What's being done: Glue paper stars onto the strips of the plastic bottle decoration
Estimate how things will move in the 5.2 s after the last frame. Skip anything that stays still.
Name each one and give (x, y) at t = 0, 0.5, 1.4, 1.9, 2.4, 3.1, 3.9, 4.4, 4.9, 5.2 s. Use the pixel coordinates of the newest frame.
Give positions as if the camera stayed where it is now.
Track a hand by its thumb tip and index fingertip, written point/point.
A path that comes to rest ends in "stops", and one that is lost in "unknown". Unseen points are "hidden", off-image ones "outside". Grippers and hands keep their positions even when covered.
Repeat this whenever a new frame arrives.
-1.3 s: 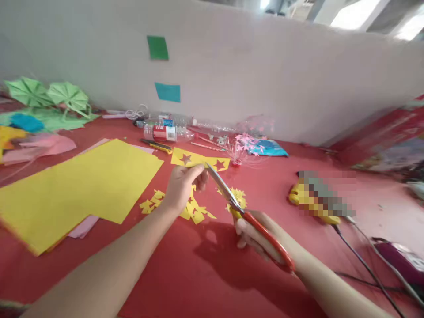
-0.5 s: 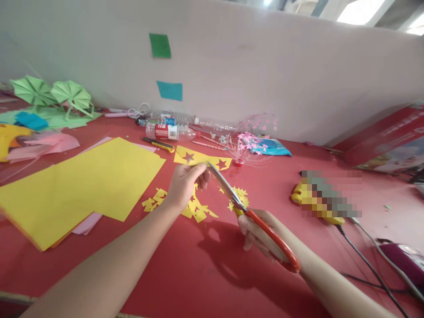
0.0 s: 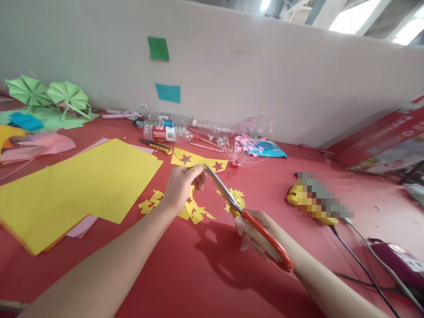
left hand: (204, 166)/(208, 181) (203, 165)/(204, 181) (208, 168)/(209, 181) (209, 170)/(208, 185) (209, 170)/(208, 185) (203, 165)/(207, 177) (202, 163)/(200, 175) (207, 166)/(206, 177) stops

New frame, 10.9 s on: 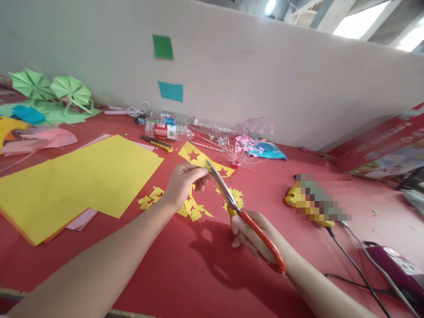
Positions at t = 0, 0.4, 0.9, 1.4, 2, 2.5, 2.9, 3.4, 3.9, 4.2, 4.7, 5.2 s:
yellow paper strip with star cutouts: (204, 161) (204, 161) (203, 159) (205, 155) (207, 156) (208, 157) (209, 154) (212, 158) stops
left hand: (208, 169)/(209, 181) (207, 169)/(208, 181) (205, 167)/(207, 179) (203, 162)/(202, 173) (204, 164)/(205, 174) (204, 166)/(205, 175) (208, 165)/(210, 171) (203, 163)/(203, 172) (203, 164)/(203, 173) stops

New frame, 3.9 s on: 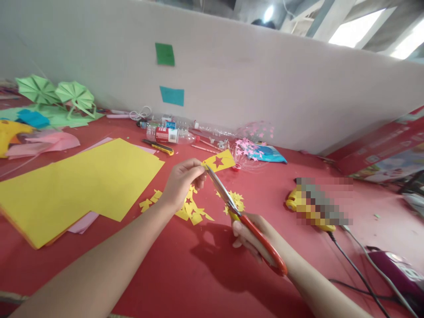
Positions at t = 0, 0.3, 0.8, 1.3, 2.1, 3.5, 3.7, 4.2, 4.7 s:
red and yellow handled scissors: (242, 220) (242, 219) (243, 218) (242, 218) (242, 218) (243, 220) (243, 220) (242, 218) (272, 194)
yellow paper strip with star cutouts: (213, 163) (214, 163) (214, 164) (214, 165) (211, 161) (213, 161) (213, 161) (210, 173) (173, 180)
left hand: (204, 168)/(204, 177) (204, 168)/(203, 178) (204, 168)/(202, 178) (202, 169)/(201, 179) (203, 171)/(202, 182) (209, 174)/(208, 187) (208, 175)/(208, 187) (207, 174)/(205, 187) (205, 176)/(199, 187)
right hand: (228, 219)/(239, 237) (229, 219)/(238, 237) (226, 220)/(238, 236) (224, 221)/(240, 235) (225, 220)/(239, 235) (227, 218)/(238, 237) (227, 218)/(238, 236) (225, 220)/(238, 237) (261, 189)/(253, 206)

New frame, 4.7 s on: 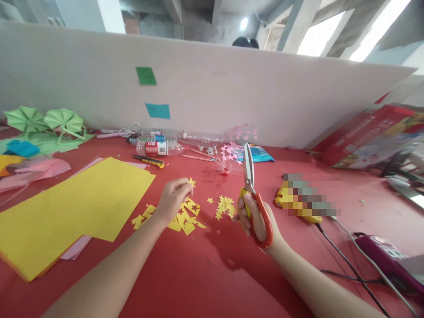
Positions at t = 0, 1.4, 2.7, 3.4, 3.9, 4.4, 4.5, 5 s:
red and yellow handled scissors: (254, 196) (241, 198) (178, 171) (183, 172) stops
plastic bottle decoration with pink stars: (229, 158) (229, 158) (229, 158) hidden hidden (223, 178) (218, 182) (213, 184)
left hand: (192, 186)/(187, 197) (182, 209)/(188, 201) (192, 210)/(198, 216) (195, 206)/(204, 200) (239, 224)/(240, 200) (196, 192)/(196, 193) (184, 185)/(184, 183) (190, 186)/(188, 179)
right hand: (243, 193)/(240, 210) (234, 195)/(241, 208) (181, 175)/(185, 169) unknown

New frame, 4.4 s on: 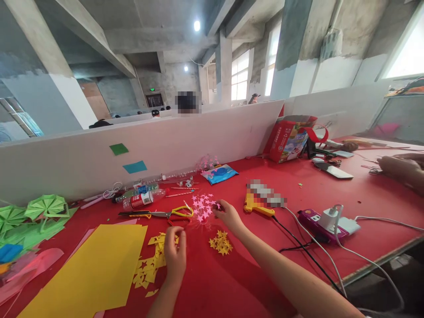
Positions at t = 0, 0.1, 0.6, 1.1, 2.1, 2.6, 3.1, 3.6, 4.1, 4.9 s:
plastic bottle decoration with pink stars: (203, 208) (200, 213) (196, 218) stops
yellow hot glue gun with black cord: (252, 204) (252, 204) (252, 204) (249, 204) (226, 202) (232, 199) (240, 201) (221, 225) (220, 232) (218, 207)
left hand: (183, 232)/(184, 232) (172, 230)/(173, 227) (177, 229)/(175, 222) (172, 228)/(172, 224) (222, 255)/(226, 251) (221, 251)/(226, 252) (223, 248)/(226, 254) (207, 233)/(210, 242) (208, 243)/(209, 251) (213, 236)/(216, 241)
right hand: (208, 209)/(208, 204) (206, 212)/(206, 208) (208, 217)/(208, 209) (246, 207)/(248, 201) (224, 205)/(226, 200) (227, 201)/(225, 200) (229, 209)/(228, 209) (211, 239)/(218, 236) (213, 245)/(216, 243) (204, 210)/(202, 213)

